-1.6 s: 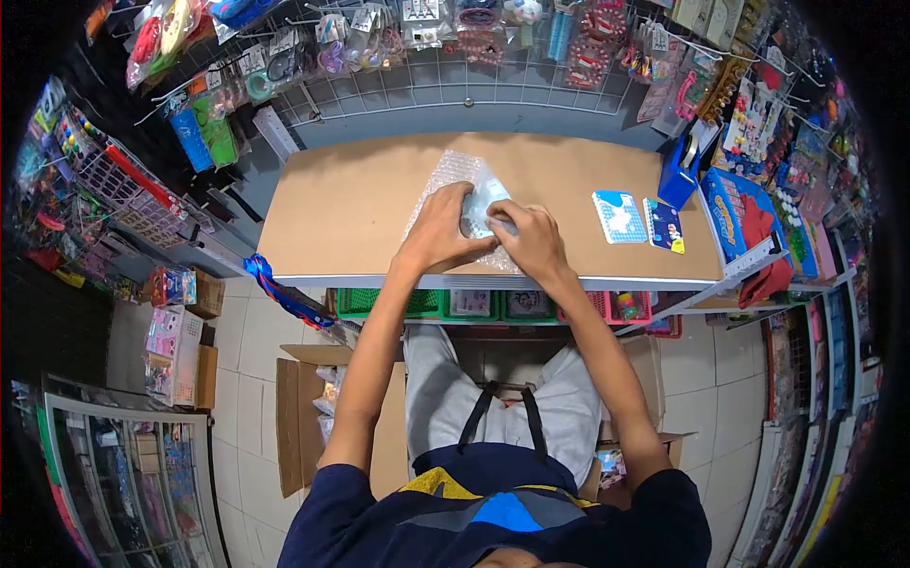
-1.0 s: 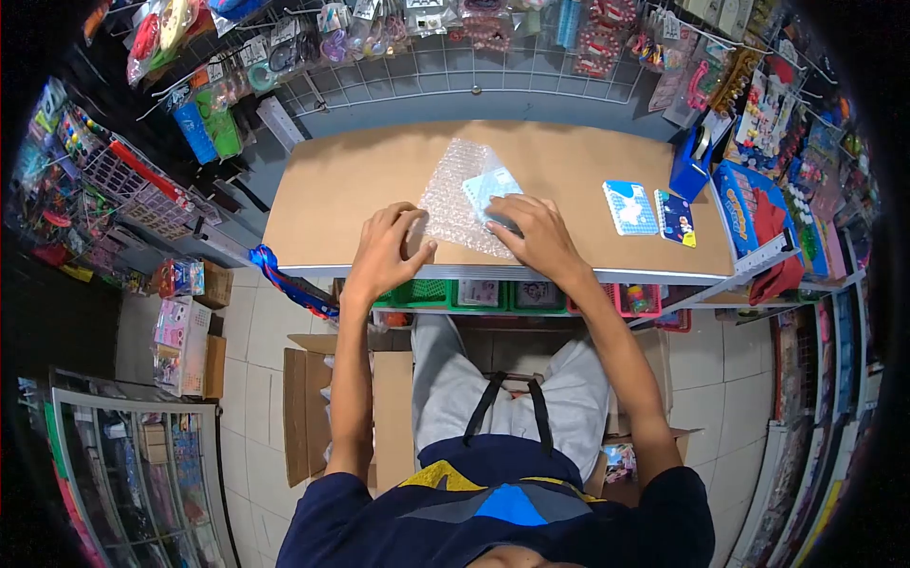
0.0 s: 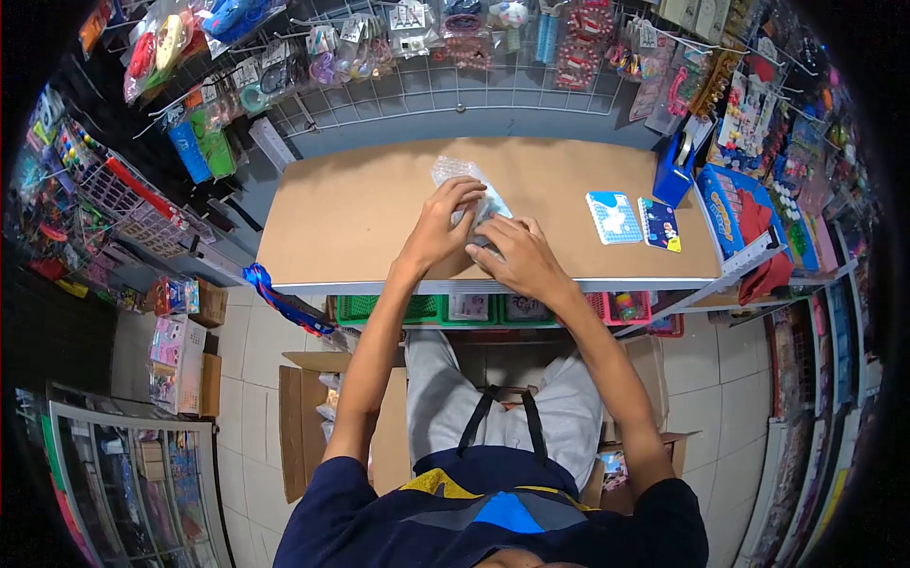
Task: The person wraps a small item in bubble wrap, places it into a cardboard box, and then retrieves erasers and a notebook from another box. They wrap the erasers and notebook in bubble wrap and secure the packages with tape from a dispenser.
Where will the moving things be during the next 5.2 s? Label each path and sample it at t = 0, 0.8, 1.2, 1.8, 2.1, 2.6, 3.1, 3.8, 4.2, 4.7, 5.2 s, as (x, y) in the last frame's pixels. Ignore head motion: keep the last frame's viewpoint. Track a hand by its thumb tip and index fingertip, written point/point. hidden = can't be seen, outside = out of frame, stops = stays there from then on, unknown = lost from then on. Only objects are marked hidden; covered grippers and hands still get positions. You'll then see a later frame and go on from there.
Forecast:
clear bubble wrap sheet: (471, 192) (488, 222) (465, 221) (459, 226) (449, 232) (455, 235) (460, 241) (465, 244) (474, 250) (481, 236) (478, 213)
small light blue notebook: (489, 207) (486, 217) (463, 222) (459, 228) (450, 232) (454, 234) (459, 239) (466, 240) (474, 239) (481, 223) hidden
left hand: (471, 210)/(482, 186) (465, 211)/(466, 175) (467, 214)/(465, 202) (458, 226)/(472, 213) (418, 223)/(467, 205) (428, 232)/(466, 209) (469, 230)/(471, 220) (479, 231)/(477, 221) (489, 233)/(490, 221) (487, 214)/(456, 179) (480, 240)/(490, 228)
right hand: (473, 252)/(482, 235) (496, 204)/(508, 205) (484, 201)/(494, 204) (485, 214)/(494, 213) (481, 216)/(484, 218) (490, 220)/(497, 218) (486, 244)/(498, 219) (488, 298)/(497, 235) (514, 295)/(504, 288) (512, 276)/(497, 264) (503, 271)/(495, 257)

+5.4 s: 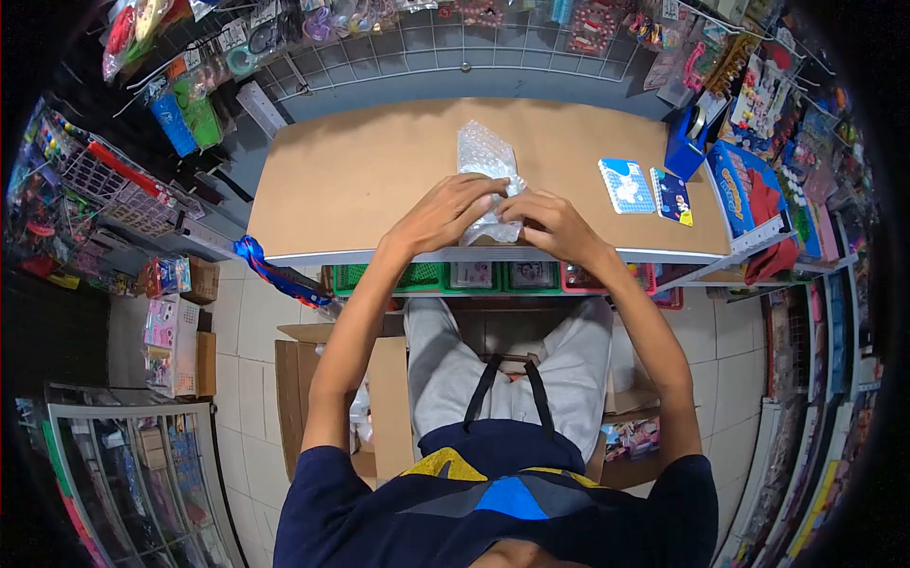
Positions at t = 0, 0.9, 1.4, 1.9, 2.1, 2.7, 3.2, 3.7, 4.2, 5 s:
left hand: (493, 212)/(502, 190) (487, 206)/(477, 193) (481, 205)/(507, 180) (485, 201)/(514, 179) (492, 201)/(516, 180) (493, 201)/(517, 176) (493, 200)/(517, 176) (490, 200)/(516, 177) (512, 191)/(514, 182) (518, 173)/(517, 153)
right hand: (515, 234)/(509, 218) (509, 197)/(515, 196) (513, 197)/(531, 185) (531, 197)/(535, 189) (643, 146)/(643, 145) (698, 137)/(699, 147) (692, 153)/(691, 160) (692, 159)/(690, 163) (580, 178)/(575, 166) (532, 171)/(529, 167)

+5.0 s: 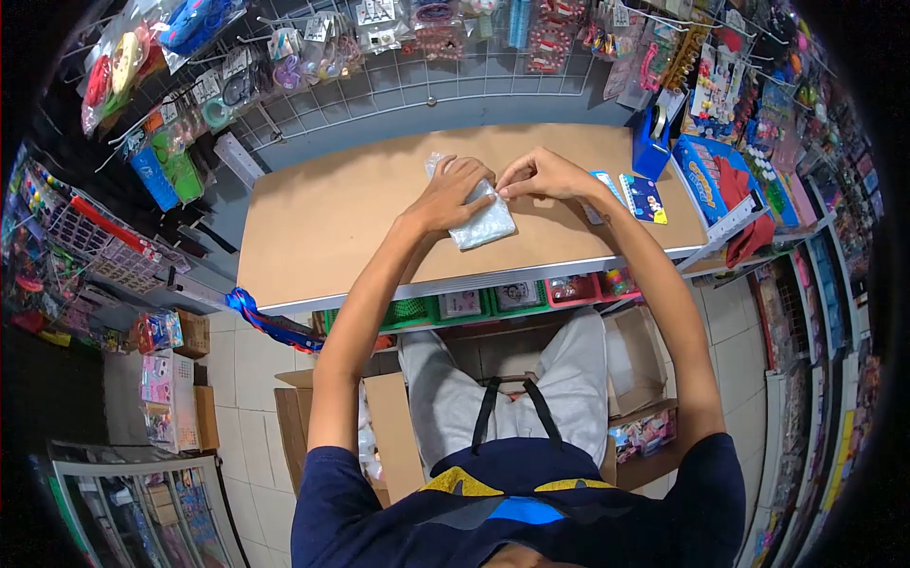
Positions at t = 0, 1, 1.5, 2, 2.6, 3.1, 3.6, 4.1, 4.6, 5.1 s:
clear bubble wrap sheet: (479, 213) (477, 216) (478, 217) (479, 215) (499, 168) (503, 200) (501, 212) (503, 222) (488, 238) (487, 244)
left hand: (493, 200)/(490, 180) (491, 198)/(491, 180) (490, 198)/(491, 182) (488, 195)/(489, 178) (451, 172)/(429, 153) (497, 230)/(495, 212) (492, 238)/(487, 207) (493, 249)/(499, 233) (488, 244)/(461, 201) (487, 244)/(465, 200)
right hand: (506, 197)/(503, 192) (507, 205)/(507, 187) (504, 205)/(501, 187) (506, 202)/(508, 211) (529, 195)/(520, 206) (540, 199)/(523, 179) (528, 210)/(528, 207) (521, 233)/(513, 204) (506, 253)/(497, 220) (514, 253)/(497, 210)

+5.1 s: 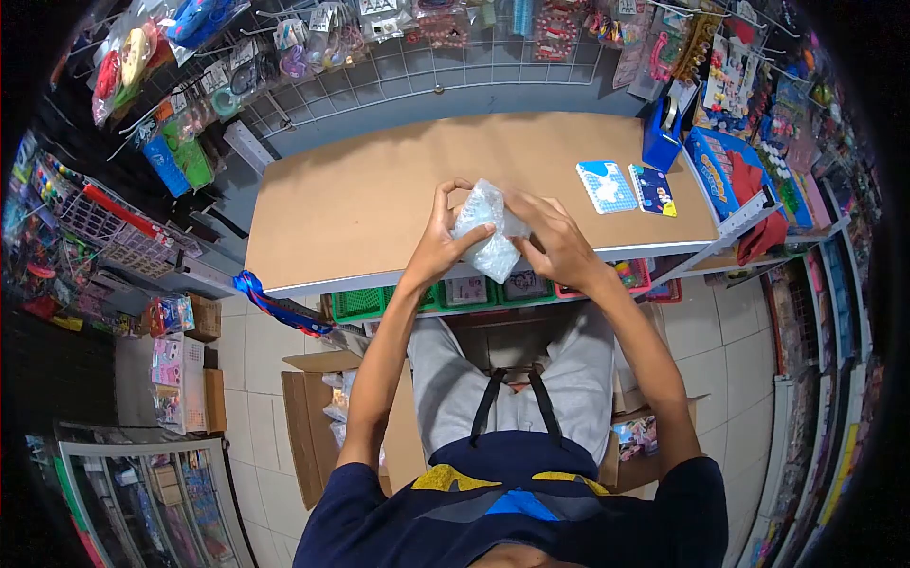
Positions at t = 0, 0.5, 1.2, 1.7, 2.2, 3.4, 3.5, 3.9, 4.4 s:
clear bubble wrap sheet: (488, 230) (483, 236) (501, 232) (505, 219) (504, 218) (502, 220) (502, 218) (500, 217) (493, 217)
left hand: (489, 230)/(468, 186) (468, 211)/(457, 190) (485, 227)/(490, 196) (493, 231)/(492, 191) stops
right hand: (515, 240)/(497, 195) (507, 246)/(477, 216) (528, 195)/(528, 171) (600, 136)/(601, 132) (670, 128)/(674, 142) (668, 153)/(670, 155) (673, 153)/(675, 153) (573, 204)/(568, 191) (504, 229)/(505, 181)

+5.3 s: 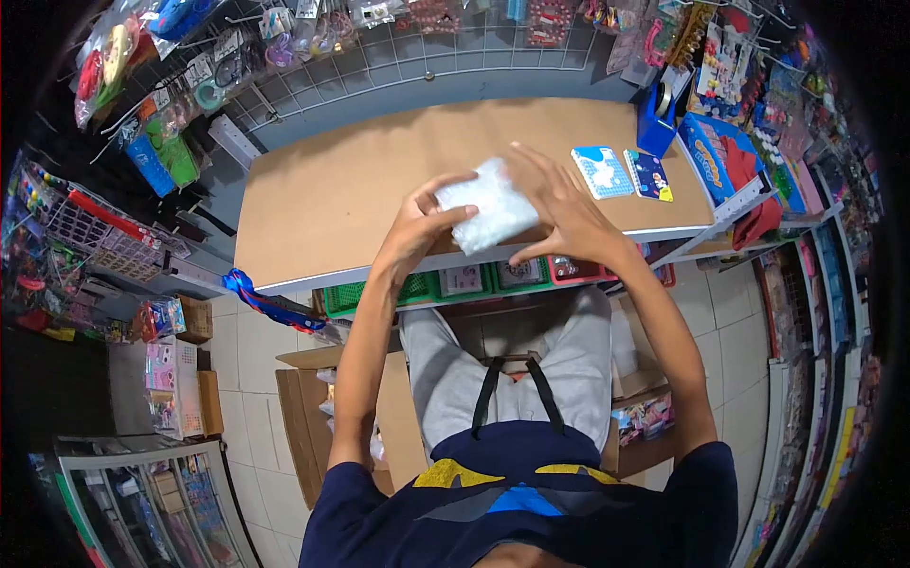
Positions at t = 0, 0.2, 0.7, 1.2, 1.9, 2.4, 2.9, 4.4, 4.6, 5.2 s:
clear bubble wrap sheet: (489, 207) (508, 212) (371, 356) (331, 416) hidden hidden hidden hidden hidden hidden
clear bubble wrap sheet: hidden hidden hidden hidden hidden hidden (616, 342) (618, 341) (626, 340) (672, 317)
left hand: (477, 210)/(479, 182) (458, 211)/(470, 190) (351, 366)/(355, 352) (325, 446)/(330, 433) (437, 292)/(431, 284) (618, 206)/(607, 171) (605, 194)/(596, 161) (613, 194)/(592, 161) (616, 197)/(599, 162) (669, 266)/(665, 211)
right hand: (515, 239)/(512, 170) (512, 238)/(504, 204) (468, 306)/(467, 285) (478, 341)/(474, 331) (684, 170)/(686, 169) (658, 315)/(661, 313) (607, 355)/(607, 360) (623, 359)/(623, 362) (634, 357)/(634, 358) (703, 337)/(695, 334)

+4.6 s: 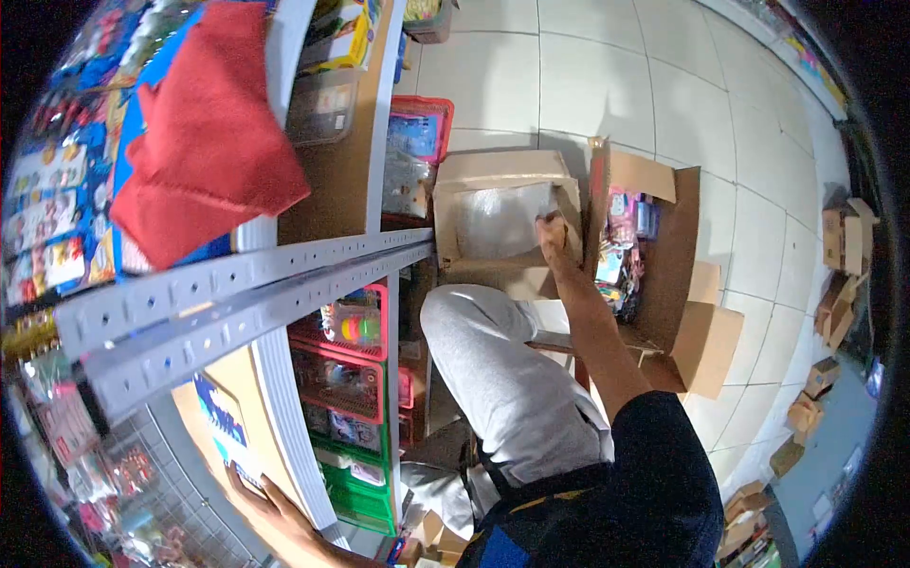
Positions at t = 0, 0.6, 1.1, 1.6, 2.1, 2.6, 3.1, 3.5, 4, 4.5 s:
clear bubble wrap sheet: (505, 220) (448, 330) (277, 527) (274, 525) (280, 527) (298, 563) (293, 567) (285, 544) (287, 548) (296, 551)
small dark blue spiral notebook: (219, 409) (219, 409) (215, 410) (223, 363) (199, 467) (259, 535) (270, 516) (277, 499) (284, 517) (247, 527)
left hand: (259, 479)/(229, 467) (322, 556)/(257, 525) (267, 554)/(254, 544) (299, 550)/(267, 540) (309, 552)/(274, 543) outside/(264, 560) outside/(266, 566) (307, 554)/(276, 546) (308, 556)/(275, 546) (269, 562)/(263, 550)
right hand: (531, 219)/(535, 215) (504, 311)/(493, 313) (230, 473)/(213, 440) (227, 428)/(198, 381) (201, 523)/(184, 496) (260, 566)/(236, 548) (264, 538)/(260, 546) (279, 513)/(264, 530) (304, 545)/(270, 541) (243, 556)/(226, 541)

